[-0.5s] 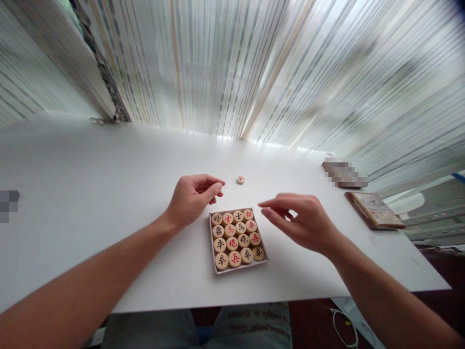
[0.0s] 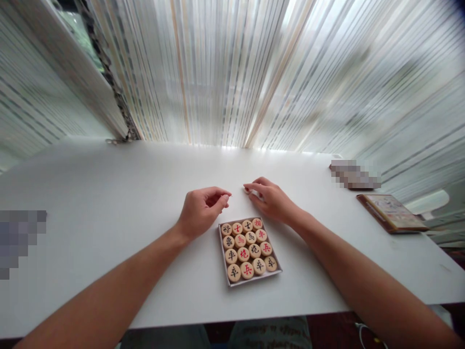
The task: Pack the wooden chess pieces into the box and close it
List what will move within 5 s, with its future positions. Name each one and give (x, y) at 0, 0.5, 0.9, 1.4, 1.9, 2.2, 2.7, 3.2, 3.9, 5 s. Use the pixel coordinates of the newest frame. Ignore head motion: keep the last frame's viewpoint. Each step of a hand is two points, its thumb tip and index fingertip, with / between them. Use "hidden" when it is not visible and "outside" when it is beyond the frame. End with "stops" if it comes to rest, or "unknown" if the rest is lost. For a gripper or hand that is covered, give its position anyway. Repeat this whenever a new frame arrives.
round wooden chess piece with red character: (248, 190) (254, 200) (248, 208) (244, 209) (245, 210) (245, 207) (246, 206) (248, 209) stops
left hand: (231, 198)/(231, 198) (234, 202)/(235, 203) (245, 209)/(248, 209) (247, 212)/(249, 209) (249, 213)/(251, 209) (248, 208)/(248, 204) (250, 213)/(248, 202) (254, 219)/(253, 209) (254, 218)/(255, 209) (253, 220)/(247, 206)
right hand: (249, 195)/(242, 189) (251, 202)/(251, 202) (242, 216)/(247, 208) (245, 214)/(242, 207) (245, 212)/(247, 209) (247, 205)/(244, 200) (243, 220)/(244, 202) (245, 209)/(247, 209) (243, 221)/(249, 209) (248, 215)/(246, 203)

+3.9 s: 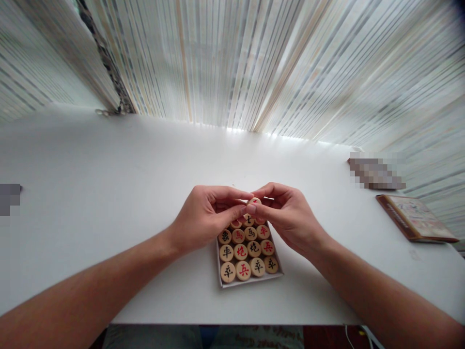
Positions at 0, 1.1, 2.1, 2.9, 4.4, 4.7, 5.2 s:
round wooden chess piece with red character: (254, 205) (251, 203) (251, 198) (251, 192) (251, 195) (252, 198) (252, 204)
left hand: (259, 213)/(260, 202) (258, 216)/(251, 198) (251, 210)/(250, 197) (252, 200)/(252, 186) (252, 203)/(256, 183) (256, 211)/(258, 190) (254, 217)/(267, 205)
right hand: (245, 216)/(253, 201) (251, 209)/(250, 194) (251, 206)/(255, 196) (252, 202)/(248, 187) (255, 195)/(253, 204) (250, 204)/(251, 207) (246, 212)/(256, 215)

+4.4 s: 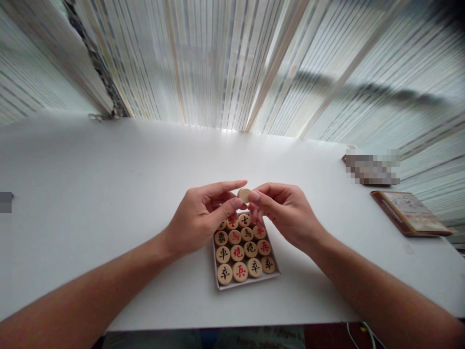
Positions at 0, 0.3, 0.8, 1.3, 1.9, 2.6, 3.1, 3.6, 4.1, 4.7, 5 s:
round wooden chess piece with red character: (245, 196) (245, 198) (246, 205) (247, 203) (249, 207) (248, 207) (249, 207) (247, 207) (244, 202) stops
left hand: (246, 204)/(249, 184) (250, 212)/(251, 191) (248, 218)/(261, 205) (250, 215)/(257, 197) (250, 218)/(256, 202) (252, 219)/(258, 200) (252, 219)/(257, 201) (256, 222)/(257, 203) (250, 206)/(251, 196) (250, 209)/(245, 199) (250, 207)/(245, 202)
right hand: (248, 196)/(247, 205) (243, 205)/(245, 208) (239, 213)/(250, 216) (250, 199)/(250, 212) (237, 221)/(247, 214) (246, 203)/(250, 218) (246, 219)/(250, 215) (242, 211)/(248, 216) (242, 214)/(241, 206) (238, 227)/(241, 206) (239, 218)/(241, 209)

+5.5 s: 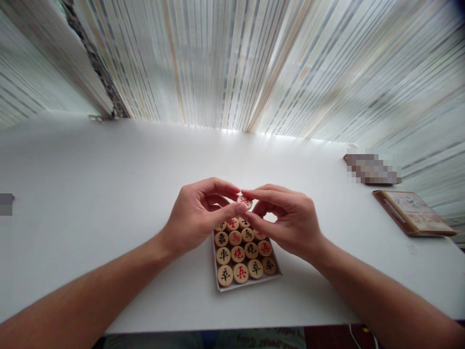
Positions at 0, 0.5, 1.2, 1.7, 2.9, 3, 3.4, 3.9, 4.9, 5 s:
round wooden chess piece with red character: (244, 202) (244, 203) (243, 205) (245, 205) (277, 272) (275, 272) (270, 270) (270, 269) (275, 269) (275, 269)
left hand: (249, 212)/(241, 197) (245, 204)/(241, 199) (241, 202)/(239, 199) (232, 199)/(235, 199) (233, 198)/(235, 198) (233, 199)/(235, 199) (235, 199)/(236, 200) (234, 200)/(237, 200) (228, 293)/(217, 205) (219, 310)/(213, 214)
right hand: (242, 214)/(236, 197) (244, 214)/(233, 197) (241, 214)/(240, 209) (239, 218)/(241, 205) (280, 280)/(272, 273) (280, 280)/(271, 271) (275, 277)/(266, 275) (275, 275)/(270, 274) (278, 294)/(262, 212) (277, 290)/(261, 216)

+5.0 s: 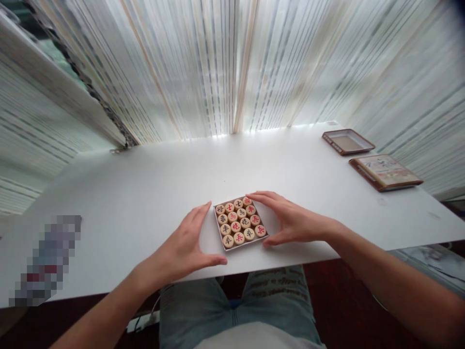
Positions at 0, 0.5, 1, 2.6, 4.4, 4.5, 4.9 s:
round wooden chess piece with red character: (260, 231) (256, 224) (247, 209) stops
square box tray of chess pieces: (240, 222) (237, 215) (231, 200) stops
printed Chinese chess box lid: (348, 142) (348, 142) (348, 142) (348, 142) (348, 142) (348, 142) (334, 152)
closed brown Chinese chess box: (385, 172) (385, 172) (385, 172) (375, 169) (364, 163) (370, 167) (370, 167)
left hand: (226, 258)/(213, 202) (223, 239)/(218, 195) (217, 220)/(213, 180) (198, 195)/(195, 186) stops
right hand: (264, 244)/(247, 197) (258, 235)/(243, 192) (249, 218)/(237, 180) (361, 179)/(397, 162) (364, 169)/(381, 157) (363, 159)/(390, 146) unknown

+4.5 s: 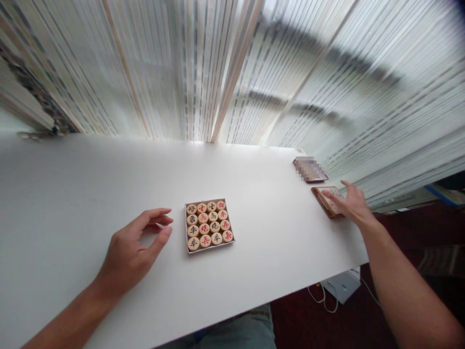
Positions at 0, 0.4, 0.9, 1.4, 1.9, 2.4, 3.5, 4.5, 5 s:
printed Chinese chess box lid: (311, 170) (304, 179) (289, 197) (257, 236) (225, 259) (210, 219) (209, 223) (208, 225) (203, 229)
left hand: (171, 227)/(168, 213) (169, 225)/(167, 212) (172, 230)/(173, 217) (228, 277)/(215, 216) (206, 306)/(189, 250) (197, 248)/(187, 211) (203, 238)/(201, 207) (199, 248)/(209, 201) (195, 204)/(192, 195)

